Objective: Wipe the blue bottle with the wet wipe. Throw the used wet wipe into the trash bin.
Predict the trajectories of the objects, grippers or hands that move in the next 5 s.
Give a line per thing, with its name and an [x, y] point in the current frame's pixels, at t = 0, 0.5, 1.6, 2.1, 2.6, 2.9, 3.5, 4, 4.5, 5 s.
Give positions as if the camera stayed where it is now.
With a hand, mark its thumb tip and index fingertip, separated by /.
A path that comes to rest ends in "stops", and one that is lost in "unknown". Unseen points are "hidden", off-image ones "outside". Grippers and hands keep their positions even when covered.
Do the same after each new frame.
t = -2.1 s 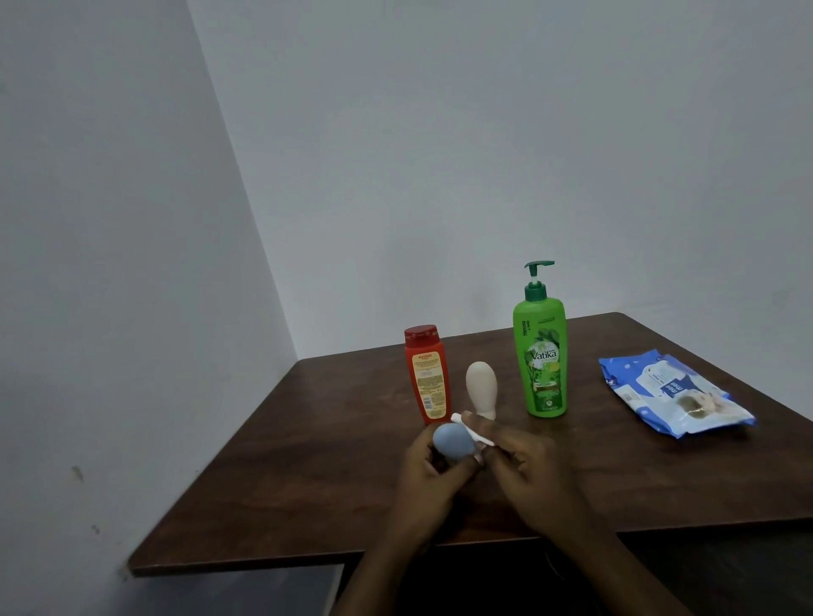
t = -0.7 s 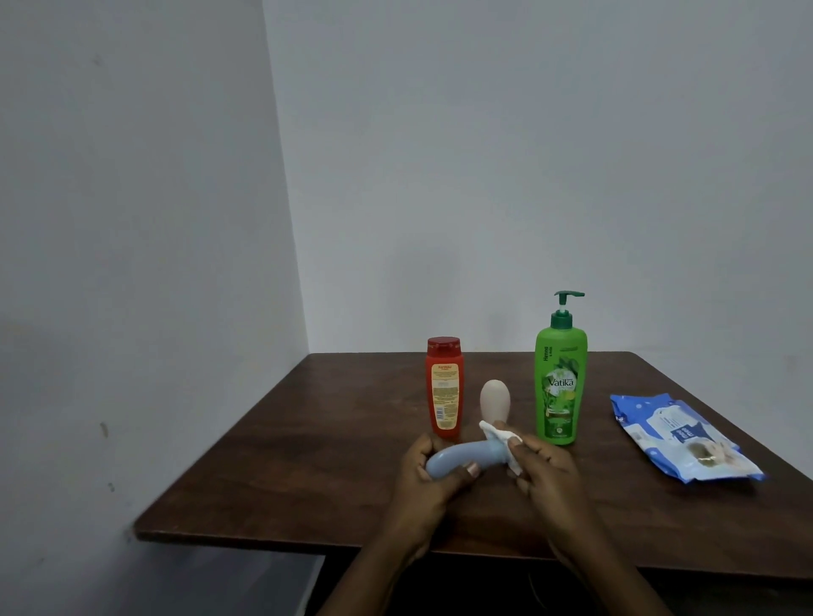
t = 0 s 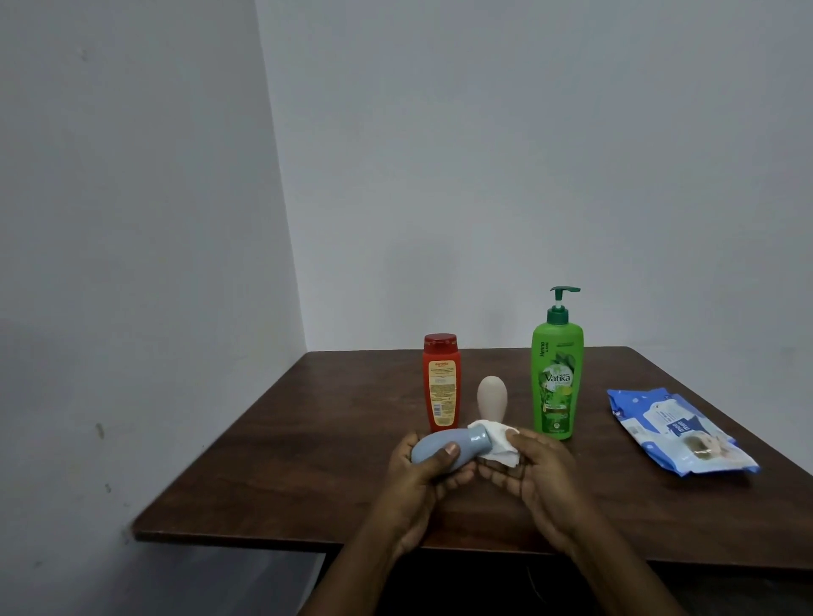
small blue squeeze bottle: [451, 446] [463, 449] [376, 381] [389, 390] [382, 402] stops
white wet wipe: [498, 442] [519, 432] [540, 457] [559, 443] [545, 451] [559, 455] [569, 461] [578, 430] stops
left hand: [459, 449]/[436, 437] [455, 460]/[462, 454] [391, 394]/[375, 371] [396, 404]/[392, 384] [389, 420]/[385, 399] [386, 408]/[371, 398] [571, 442]/[575, 450] [564, 424]/[567, 418] [562, 416]/[569, 419] [571, 433]/[569, 414]
right hand: [510, 433]/[491, 430] [537, 426]/[519, 420] [556, 454]/[540, 439] [569, 439]/[565, 442] [562, 450]/[551, 442] [576, 448]/[563, 440] [573, 437]/[574, 421] [572, 446]/[571, 416] [597, 429]/[587, 425] [583, 431]/[583, 420]

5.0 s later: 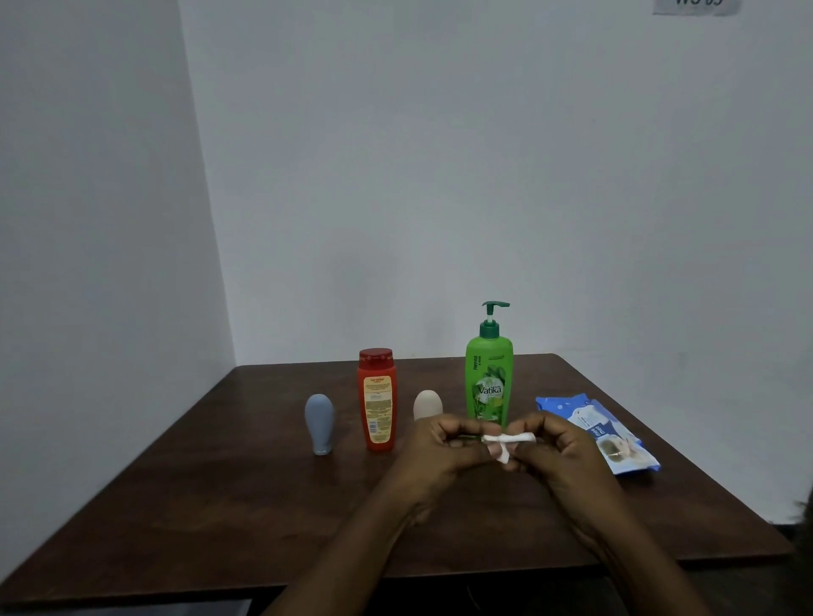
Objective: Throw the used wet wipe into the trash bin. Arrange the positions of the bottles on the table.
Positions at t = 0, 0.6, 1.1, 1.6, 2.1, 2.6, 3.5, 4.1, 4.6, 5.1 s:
white wet wipe: [507, 442] [518, 433] [536, 422] [584, 437] outside outside outside hidden hidden hidden
left hand: [499, 449]/[497, 430] [519, 433]/[511, 422] [513, 429]/[529, 397] [576, 443]/[560, 382] outside/[803, 465] outside outside outside unknown
right hand: [509, 446]/[510, 435] [527, 434]/[529, 427] [539, 431]/[536, 409] [594, 445]/[585, 429] outside outside outside outside unknown

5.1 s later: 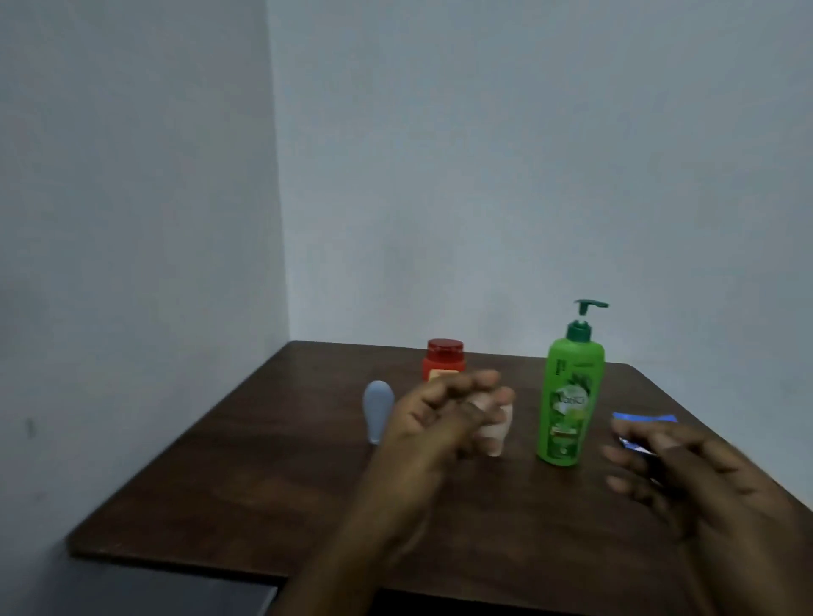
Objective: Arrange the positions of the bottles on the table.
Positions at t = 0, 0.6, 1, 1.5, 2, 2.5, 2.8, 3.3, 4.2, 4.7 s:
small blue squeeze bottle: [377, 410] [377, 410] [370, 407] [353, 388] [347, 395] stops
red shampoo bottle: [443, 372] [443, 372] [436, 388] [413, 374] [401, 375] stops
small cream squeeze bottle: [498, 425] [498, 425] [498, 425] [498, 425] [498, 425] [498, 425] [498, 425] [498, 425] [465, 402] [458, 401]
green pump bottle: [569, 395] [569, 395] [569, 395] [569, 395] [569, 395] [569, 395] [569, 395] [569, 395] [538, 381] [515, 374]
left hand: [503, 404]/[494, 382] [350, 357]/[359, 359] [381, 432]/[374, 393] [364, 415]/[356, 387] [352, 425]/[351, 399] [348, 432]/[349, 403] [348, 430]/[350, 402] [346, 402]/[324, 375] [478, 429]/[459, 402] [468, 431]/[453, 405]
right hand: [664, 441]/[640, 435] [429, 367]/[468, 314] [423, 423]/[435, 387] [403, 411]/[411, 378] [391, 416]/[398, 384] [392, 419]/[397, 388] [391, 419]/[396, 388] [409, 382]/[428, 356] [519, 429]/[519, 406] [505, 434]/[502, 407]

